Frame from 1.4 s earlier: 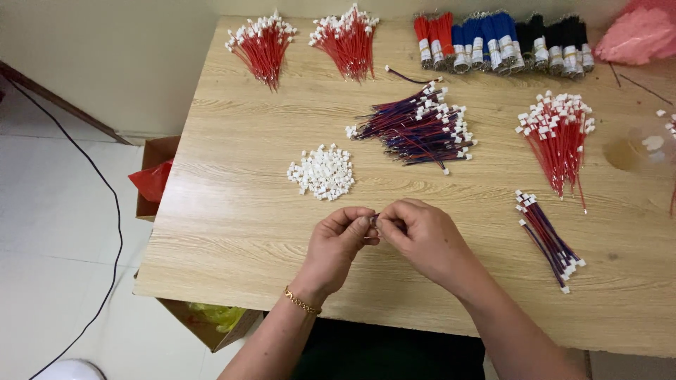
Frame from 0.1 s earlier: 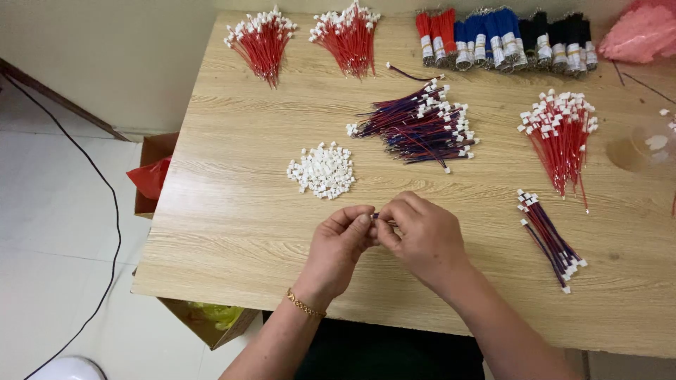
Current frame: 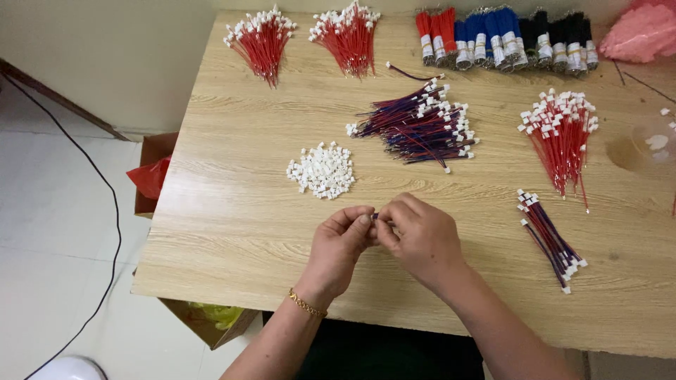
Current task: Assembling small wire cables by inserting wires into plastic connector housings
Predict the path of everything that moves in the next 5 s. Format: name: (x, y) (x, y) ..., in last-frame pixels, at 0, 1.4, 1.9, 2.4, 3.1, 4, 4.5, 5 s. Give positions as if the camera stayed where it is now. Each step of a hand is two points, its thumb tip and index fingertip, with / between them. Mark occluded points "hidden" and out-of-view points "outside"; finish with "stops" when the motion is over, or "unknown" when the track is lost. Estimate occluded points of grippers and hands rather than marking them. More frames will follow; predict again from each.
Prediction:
red and blue wire cable with white plug: hidden (397, 215) (395, 204) (381, 216) (383, 209) (379, 215) (379, 217) (385, 224)
left hand: (367, 218)/(372, 212) (393, 218)/(399, 215) (351, 209)/(355, 210) (373, 216)/(376, 214) (367, 212)/(369, 212) (365, 211)/(371, 213) (368, 212)/(372, 214) (326, 211)/(321, 204)
right hand: (380, 220)/(385, 224) (410, 217)/(409, 200) (438, 206)/(435, 187) (386, 216)/(380, 217) (390, 215)/(383, 213) (381, 217)/(382, 216) (381, 223)/(379, 221) (382, 230)/(382, 230)

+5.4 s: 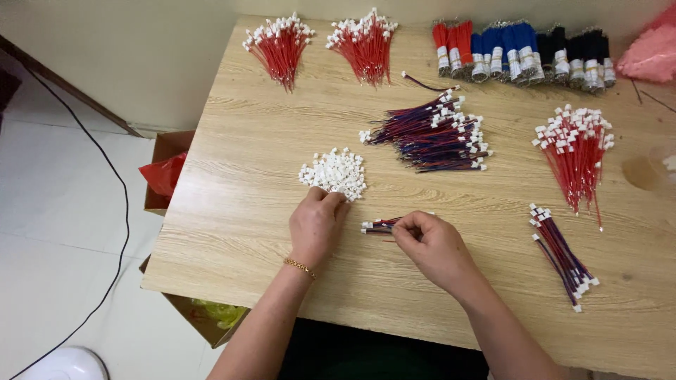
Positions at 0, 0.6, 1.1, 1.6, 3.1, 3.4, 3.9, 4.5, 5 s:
small white connector housing: (336, 197) (368, 216) (382, 225) (382, 226) (385, 217) (379, 219) (380, 220) (383, 220) (370, 223)
left hand: (347, 205)/(342, 201) (364, 216)/(370, 204) (371, 222)/(378, 218) (371, 224)/(379, 219) (377, 216)/(381, 214) (373, 213)/(379, 212) (374, 215)/(380, 212) (379, 218)/(381, 214) (363, 224)/(361, 212)
right hand: (398, 236)/(396, 235) (397, 231)/(398, 233) (396, 235)/(398, 237) (396, 236)/(401, 239) (395, 228)/(393, 221) (390, 230)/(388, 228) (397, 227)/(400, 229) (391, 228)/(396, 226) (469, 165)/(478, 159)

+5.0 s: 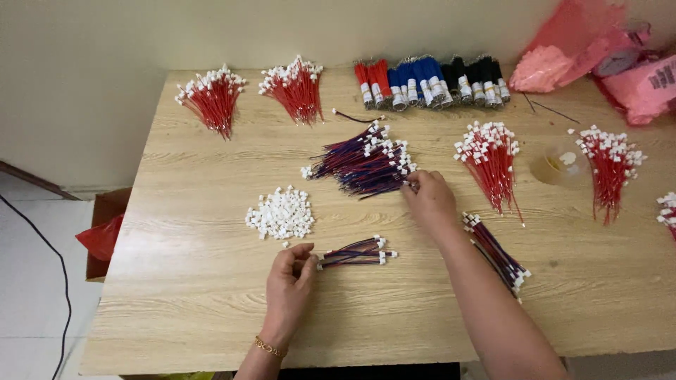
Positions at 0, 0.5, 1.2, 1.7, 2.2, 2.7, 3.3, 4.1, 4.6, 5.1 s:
red and blue wire cable with white plug: (382, 191) (376, 191) (351, 228) (346, 248) (334, 261) (335, 261) (332, 259) stops
left hand: (314, 259)/(310, 247) (316, 260)/(316, 250) (347, 250)/(338, 222) (325, 257)/(330, 258) (331, 265)/(330, 267) (323, 260)/(329, 260) (325, 259)/(325, 256) (322, 262)/(323, 260) stops
right hand: (402, 187)/(410, 180) (391, 188)/(400, 180) (371, 231)/(372, 209) (375, 244)/(373, 225) (340, 262)/(335, 255) (342, 262)/(344, 264) (339, 260)/(338, 265) (338, 261)/(340, 268) (336, 265)/(334, 267) (339, 260)/(335, 242)

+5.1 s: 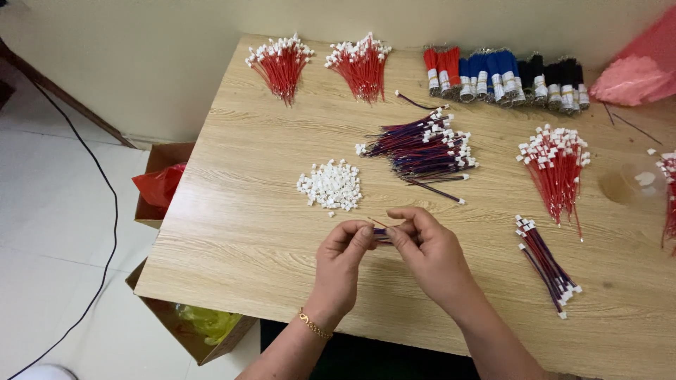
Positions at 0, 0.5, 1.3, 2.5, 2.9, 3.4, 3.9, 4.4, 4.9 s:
small white connector housing: (332, 213) (332, 213) (339, 211) (375, 232) (374, 232) (375, 234) (370, 232) (372, 234) (377, 236)
left hand: (369, 231)/(371, 229) (358, 236)/(359, 229) (340, 213)/(344, 207) (367, 227)/(376, 228) (370, 227)/(376, 232) (374, 229)/(377, 233) (362, 224)/(370, 225) (363, 228)/(372, 226) (372, 232)/(377, 231)
right hand: (391, 233)/(388, 215) (387, 239)/(386, 240) (388, 237)/(387, 239) (391, 236)/(393, 238) (393, 233)/(391, 238) (390, 239)/(388, 240) stops

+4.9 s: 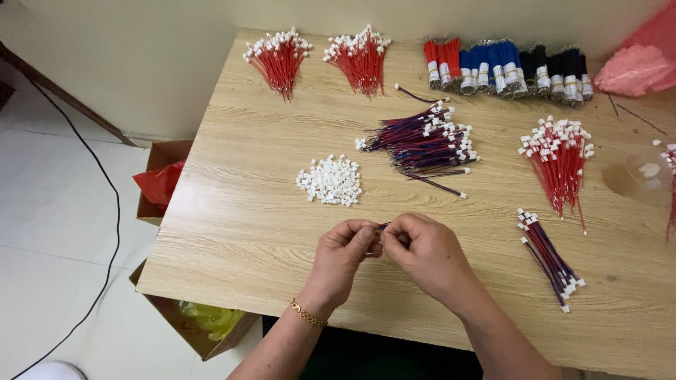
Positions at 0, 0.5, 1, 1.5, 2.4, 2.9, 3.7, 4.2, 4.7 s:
red and blue wire cable with white plug: (383, 232) (380, 232) (386, 227) (387, 228) (400, 221) (400, 221) hidden hidden hidden
red and blue wire cable with white plug: (437, 186) (437, 186) (437, 186) (437, 186) (439, 184) (450, 191) (404, 219) (399, 213) (388, 217)
left hand: (373, 228)/(377, 227) (362, 220)/(371, 222) (368, 222)/(375, 222) (369, 223)/(376, 223) (370, 226)/(365, 217) (380, 223)/(383, 205) (394, 218)/(396, 220) (384, 213)/(385, 215) (368, 210)/(377, 214)
right hand: (385, 236)/(387, 238) (382, 236)/(377, 230) (388, 234)/(392, 237) (391, 232)/(394, 237) (463, 199)/(469, 189) (473, 205)/(475, 193) (425, 222)/(422, 211) (412, 210)/(410, 196) (398, 224)/(395, 224)

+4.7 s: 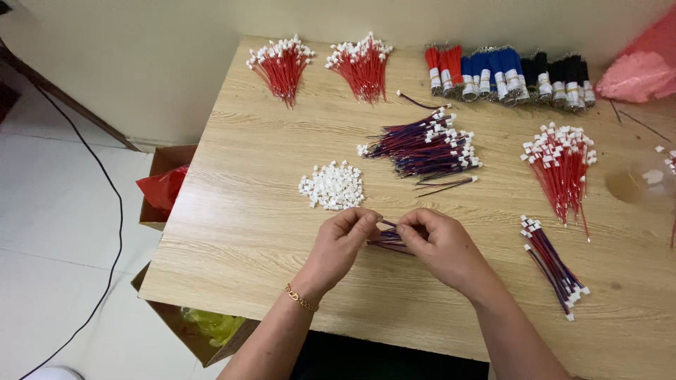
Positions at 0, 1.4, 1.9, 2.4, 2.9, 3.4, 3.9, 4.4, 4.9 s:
red and blue wire cable with white plug: (392, 224) (386, 237) (392, 228) (396, 221) stops
small white connector housing: hidden (309, 202) (349, 210) (380, 217) (382, 218) stops
left hand: (371, 216)/(380, 220) (318, 205)/(310, 203) (353, 218)/(350, 205) (373, 215)/(380, 211) (375, 214)/(384, 211) (374, 212)/(384, 211) (375, 213)/(385, 211) stops
right hand: (401, 231)/(399, 230) (387, 239)/(384, 244) (387, 234)/(388, 231) (395, 226)/(398, 227) stops

